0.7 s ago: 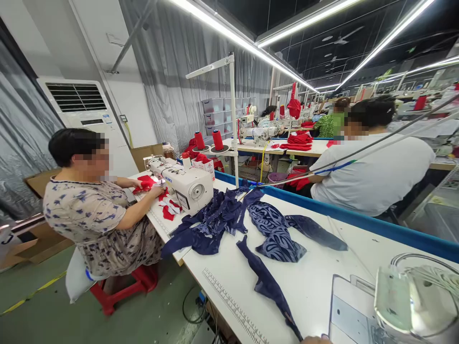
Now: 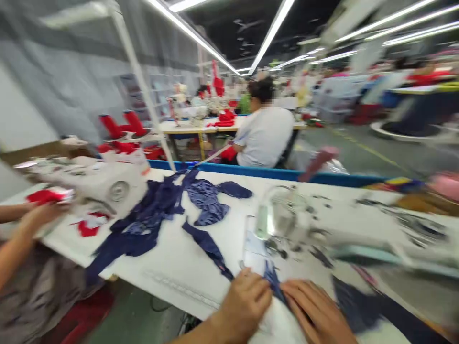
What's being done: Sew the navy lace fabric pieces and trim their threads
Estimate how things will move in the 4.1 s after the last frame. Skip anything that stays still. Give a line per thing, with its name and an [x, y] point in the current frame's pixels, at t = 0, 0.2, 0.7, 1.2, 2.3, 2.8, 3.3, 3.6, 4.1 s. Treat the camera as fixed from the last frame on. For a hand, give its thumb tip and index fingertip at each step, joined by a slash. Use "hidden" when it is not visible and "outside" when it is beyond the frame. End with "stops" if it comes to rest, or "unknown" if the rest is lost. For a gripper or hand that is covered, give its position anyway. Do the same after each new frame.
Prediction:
navy lace bra band: [273, 279] [278, 280] [278, 279] [279, 284] [250, 279] [249, 270] [247, 281] [245, 284] [244, 285]
red and yellow scissors: hidden outside outside outside outside [443, 341] outside [341, 330] [325, 322]
left hand: [270, 296]/[275, 293] [270, 295]/[279, 286] [267, 294]/[278, 288] [266, 292]/[278, 287] [246, 270]/[249, 267] [254, 267]/[254, 277] [264, 281]/[261, 286] [266, 289]/[260, 294] [269, 289]/[257, 293]

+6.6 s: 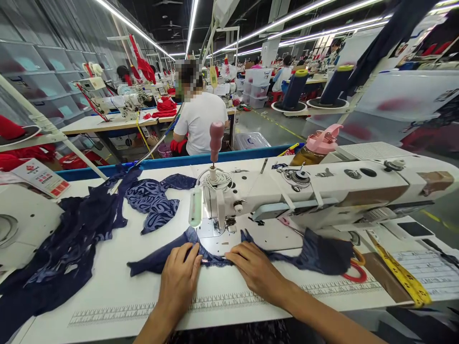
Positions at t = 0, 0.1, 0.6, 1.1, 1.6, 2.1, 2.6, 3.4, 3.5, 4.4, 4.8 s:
navy lace bra band: [247, 244] [252, 242] [252, 243] [223, 255] [211, 250] [218, 262] [220, 281] [220, 281] [220, 282] [221, 282] [225, 284]
red and yellow scissors: [349, 266] [349, 266] [349, 266] [349, 266] [349, 266] [349, 266] [363, 272] outside outside outside outside
left hand: [198, 255]/[199, 242] [199, 252]/[199, 239] [197, 251]/[198, 233] [166, 259]/[169, 240] [231, 304]/[237, 274] outside outside outside/[269, 342] outside/[268, 342] outside/[273, 341] outside/[268, 330]
right hand: [239, 257]/[225, 255] [240, 255]/[226, 251] [239, 256]/[226, 253] [263, 293]/[249, 275] [279, 314]/[269, 284] outside [362, 281]/[347, 261] outside outside outside outside

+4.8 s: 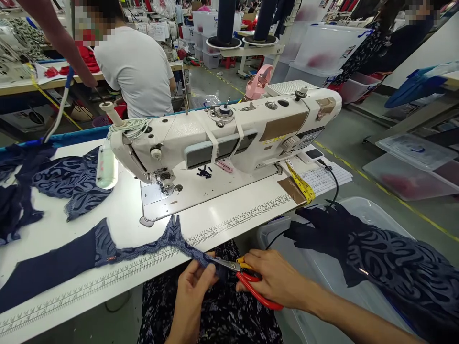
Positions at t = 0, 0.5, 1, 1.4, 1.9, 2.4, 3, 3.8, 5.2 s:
navy lace bra band: [173, 235] [175, 234] [177, 234] [180, 235] [193, 246] [200, 270] [150, 273] [158, 269] [140, 255]
red and yellow scissors: [245, 274] [240, 276] [239, 278] [239, 276] [230, 269] [243, 278] [209, 277] [216, 280] hidden
left hand: [216, 262]/[214, 255] [210, 260]/[213, 258] [213, 260]/[217, 261] [216, 264]/[220, 264] [218, 286]/[220, 286] [163, 276]/[168, 275] [165, 283]/[177, 283] [164, 274]/[176, 265] [146, 261]/[164, 253]
right hand: [235, 283]/[247, 274] [228, 284]/[242, 276] [227, 284]/[242, 281] [227, 279]/[241, 277] [214, 268]/[220, 270] [228, 284]/[239, 287] [199, 294]/[209, 276] [202, 298]/[216, 287] unknown

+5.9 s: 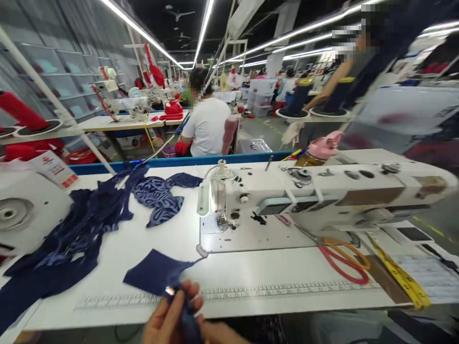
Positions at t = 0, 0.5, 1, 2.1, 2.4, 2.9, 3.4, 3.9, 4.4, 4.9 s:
navy lace bra band: [176, 291] [229, 259] [227, 265] [233, 272] [233, 272] [233, 264] [232, 259] [248, 240] stops
linked navy lace cup pieces: [168, 201] [168, 201] [168, 201] [168, 201] [168, 201] [168, 201] [157, 181] [114, 213] [149, 256] [144, 259]
left hand: [189, 291]/[185, 284] [190, 261]/[189, 263] [204, 260]/[204, 239] [221, 248]/[223, 230] [221, 247]/[223, 230] [210, 238]/[214, 226] [132, 171]/[136, 170] [45, 164]/[50, 159] [105, 224]/[114, 214] [135, 268]/[143, 290]
right hand: outside/[199, 326] [321, 250]/[299, 243] [230, 265]/[225, 260] [232, 237]/[231, 240] [233, 237]/[231, 241] [236, 238]/[230, 239] [234, 248]/[227, 252] [130, 235]/[131, 235] [206, 252]/[200, 249] [167, 307]/[157, 305]

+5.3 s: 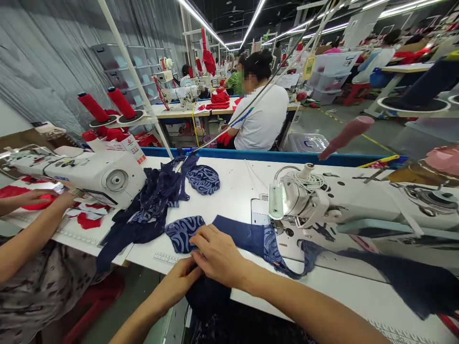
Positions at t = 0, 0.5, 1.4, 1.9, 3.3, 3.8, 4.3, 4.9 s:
navy lace bra band: [310, 254] [310, 254] [310, 254] [312, 254] [309, 256] [296, 283] [293, 282] [295, 279]
linked navy lace cup pieces: [197, 253] [195, 234] [223, 251] [218, 262] [216, 255] [219, 257] [219, 251] [222, 249]
left hand: [208, 265]/[211, 270] [152, 230]/[161, 219] [260, 223]/[260, 229] [267, 247]/[261, 246] [264, 233]/[260, 232] [266, 238]/[268, 231] [267, 247]/[278, 237] [269, 243]/[281, 234]
right hand: [196, 253]/[192, 248] [233, 234]/[230, 240] [274, 273]/[293, 292] [277, 275]/[274, 262] [277, 276]/[276, 265] [283, 249]/[275, 238] [289, 244]/[288, 248] [293, 243]/[296, 252]

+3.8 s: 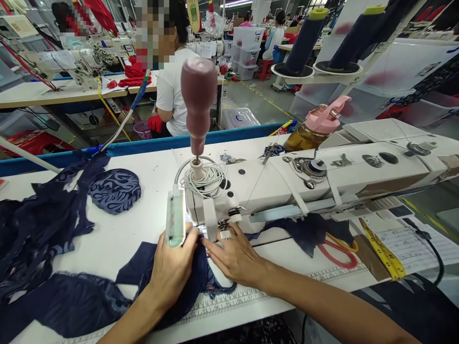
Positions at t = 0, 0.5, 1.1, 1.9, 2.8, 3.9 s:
navy lace bra band: [228, 277] [228, 275] [228, 272] [228, 271] [219, 263] [261, 254]
linked navy lace cup pieces: [136, 302] [138, 290] [142, 286] [141, 289] [134, 278] [144, 278]
left hand: [194, 244]/[197, 233] [198, 252]/[208, 236] [198, 248]/[209, 232] [197, 250]/[208, 235] [194, 244]/[207, 231] [205, 258]/[210, 249]
right hand: [211, 251]/[203, 239] [218, 239]/[219, 242] [220, 238]/[224, 246] [229, 227]/[220, 225] [221, 253]/[215, 249] [214, 278]/[215, 270]

